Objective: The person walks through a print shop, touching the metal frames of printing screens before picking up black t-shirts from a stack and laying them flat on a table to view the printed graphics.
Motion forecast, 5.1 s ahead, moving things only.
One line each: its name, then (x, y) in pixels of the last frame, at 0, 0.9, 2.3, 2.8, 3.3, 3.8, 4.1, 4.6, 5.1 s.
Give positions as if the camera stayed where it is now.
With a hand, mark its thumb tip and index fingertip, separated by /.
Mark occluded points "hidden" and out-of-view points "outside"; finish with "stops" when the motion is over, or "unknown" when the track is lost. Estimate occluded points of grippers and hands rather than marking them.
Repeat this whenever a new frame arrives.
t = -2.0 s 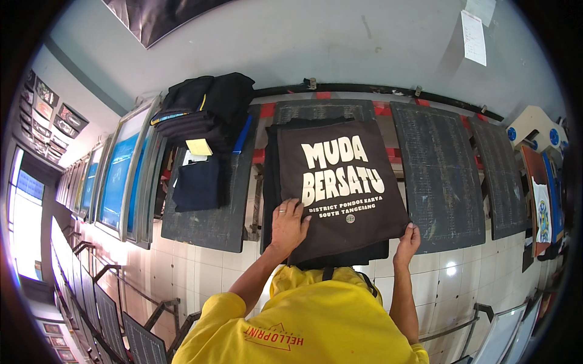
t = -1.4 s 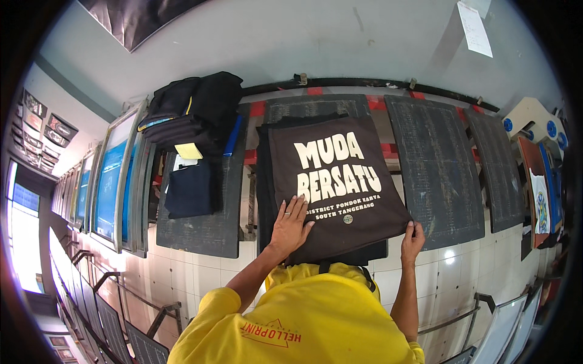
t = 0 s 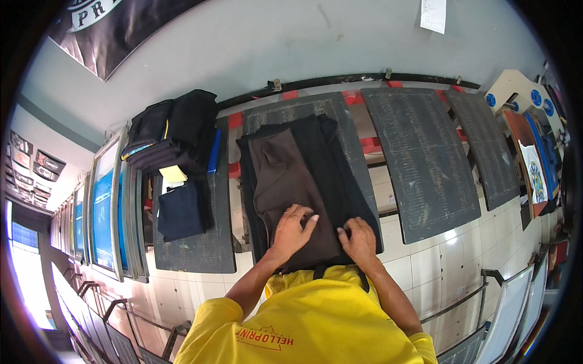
brown t-shirt with MUDA BERSATU print: (285, 193) (253, 171) (246, 155) stops
plain black t-shirt: (328, 187) (281, 194) (262, 188) hidden hidden hidden hidden hidden hidden
black t-shirt with small white REVOLUTION print: hidden (325, 190) (279, 190) stops
left hand: (313, 216)/(308, 210) (269, 218)/(270, 211) (277, 203)/(255, 187) (276, 169)/(270, 170) (268, 171)/(270, 171) (273, 156)/(268, 156) (271, 151)/(269, 156) (277, 175)/(274, 168) (276, 182)/(275, 180)
right hand: (340, 232)/(346, 227) (336, 218)/(342, 213) (313, 221)/(317, 202) (316, 230)/(318, 212) (323, 235)/(322, 223) stops

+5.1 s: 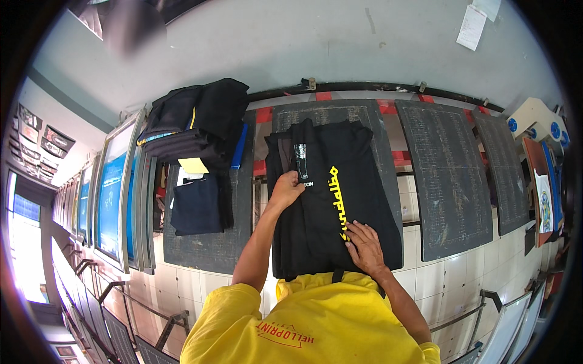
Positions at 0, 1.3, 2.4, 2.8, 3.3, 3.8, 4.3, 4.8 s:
black t-shirt with small white REVOLUTION print: (303, 194) (341, 192) (307, 190) (305, 192) (304, 192) (299, 192) (291, 188) (284, 184)
black t-shirt with yellow lettering: (340, 198) (340, 198) (340, 198) (340, 200) (316, 205) (310, 209) (305, 207) (296, 205)
left hand: (302, 186)/(301, 183) (337, 210)/(348, 194) (313, 193)/(311, 184) (307, 194)/(310, 186) (316, 190)/(311, 184) (306, 186)/(310, 182) (297, 187)/(302, 180) (292, 186)/(299, 179)
right hand: (349, 244)/(347, 232) (348, 208)/(355, 198) (349, 225)/(352, 217) (363, 231)/(371, 227) (308, 255)/(309, 245) (365, 262)/(371, 243) (361, 256)/(369, 239) (330, 246)/(332, 225)

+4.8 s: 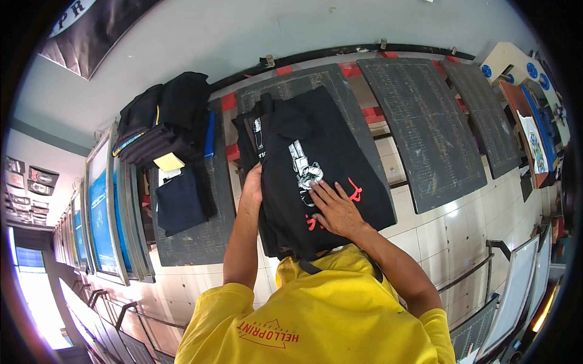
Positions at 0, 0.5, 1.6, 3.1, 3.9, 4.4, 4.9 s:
black t-shirt with small white REVOLUTION print: (260, 162) (254, 164) (255, 168) (273, 167) (326, 156) (303, 147) (331, 141)
black t-shirt with yellow lettering: (277, 182) (272, 184) (277, 181) (294, 180) (335, 180) (323, 164) (314, 151)
black t-shirt with white figure and red script: (312, 171) (312, 171) (316, 170) (393, 163) (466, 146) (490, 167) (491, 174)
left hand: (268, 163)/(274, 155) (258, 167)/(268, 161) (263, 164)/(248, 154) (271, 152)/(268, 147) (349, 162)/(335, 133) (308, 133)/(307, 117) (372, 159)/(360, 126)
right hand: (316, 215)/(314, 193) (342, 202)/(342, 181) (382, 196)/(381, 199) (456, 189)/(452, 187) (542, 141)/(534, 126) (551, 148)/(545, 134) (535, 146)/(527, 134)

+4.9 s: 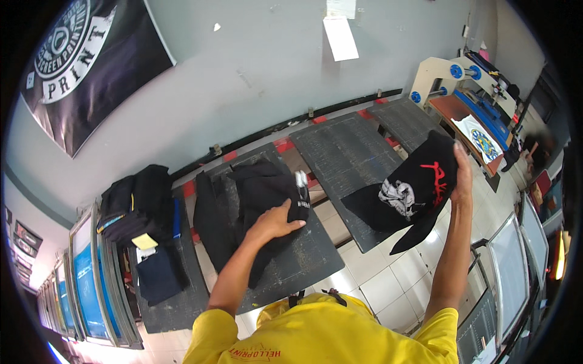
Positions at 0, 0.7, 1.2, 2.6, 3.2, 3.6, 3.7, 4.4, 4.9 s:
black t-shirt with small white REVOLUTION print: (273, 211) (260, 168) stops
black t-shirt with white figure and red script: (403, 196) (402, 222) (308, 213) (300, 233) stops
left hand: (304, 219)/(291, 194) (358, 228)/(360, 220) (264, 240)/(263, 238) (254, 277)/(243, 277) (305, 265)/(306, 245) (275, 275)/(271, 256) (271, 276)/(266, 258) (302, 301)/(306, 279) (296, 304)/(303, 286)
right hand: (455, 145)/(445, 139) (466, 120)/(465, 116) (285, 131)/(280, 119) (358, 277)/(357, 282) (359, 283)/(358, 285) stops

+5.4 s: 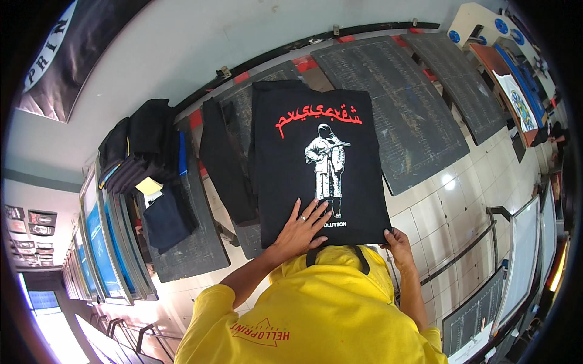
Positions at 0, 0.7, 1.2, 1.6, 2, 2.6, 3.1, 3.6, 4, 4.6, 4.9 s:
left hand: (327, 238)/(330, 212) (335, 169)/(333, 146) (337, 186)/(333, 157) (306, 202)/(303, 175) (314, 202)/(313, 176) (313, 213)/(317, 202) (310, 230)/(316, 221) (335, 202)/(335, 175) (338, 148)/(332, 124) (335, 136)/(322, 114) (350, 149)/(344, 128)

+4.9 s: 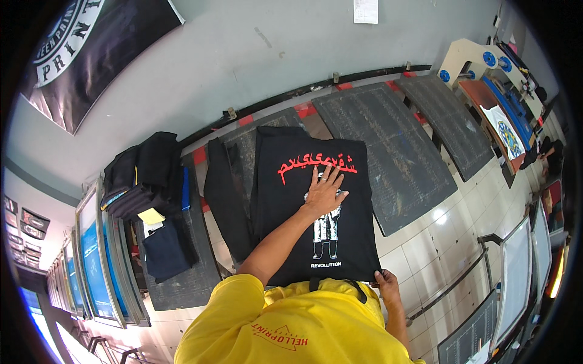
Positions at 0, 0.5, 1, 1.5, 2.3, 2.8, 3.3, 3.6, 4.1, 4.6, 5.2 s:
left hand: (346, 194)/(340, 174) (308, 188)/(300, 167) (289, 194)/(277, 176) (291, 197)/(284, 182) (295, 183)/(283, 164) (314, 182)/(302, 161) (312, 202)/(304, 179) (321, 233)/(313, 205) (324, 276)/(324, 247) (314, 281)/(326, 267) (318, 282)/(324, 273)
right hand: (376, 271)/(373, 275) (375, 271)/(372, 275) (375, 272)/(373, 276) (374, 273)/(372, 277) (373, 272)/(373, 277) (373, 272)/(372, 278) (371, 274)/(369, 279) (370, 274)/(368, 279) (370, 275)/(368, 280) (376, 273)/(372, 276) (388, 271)/(379, 264)

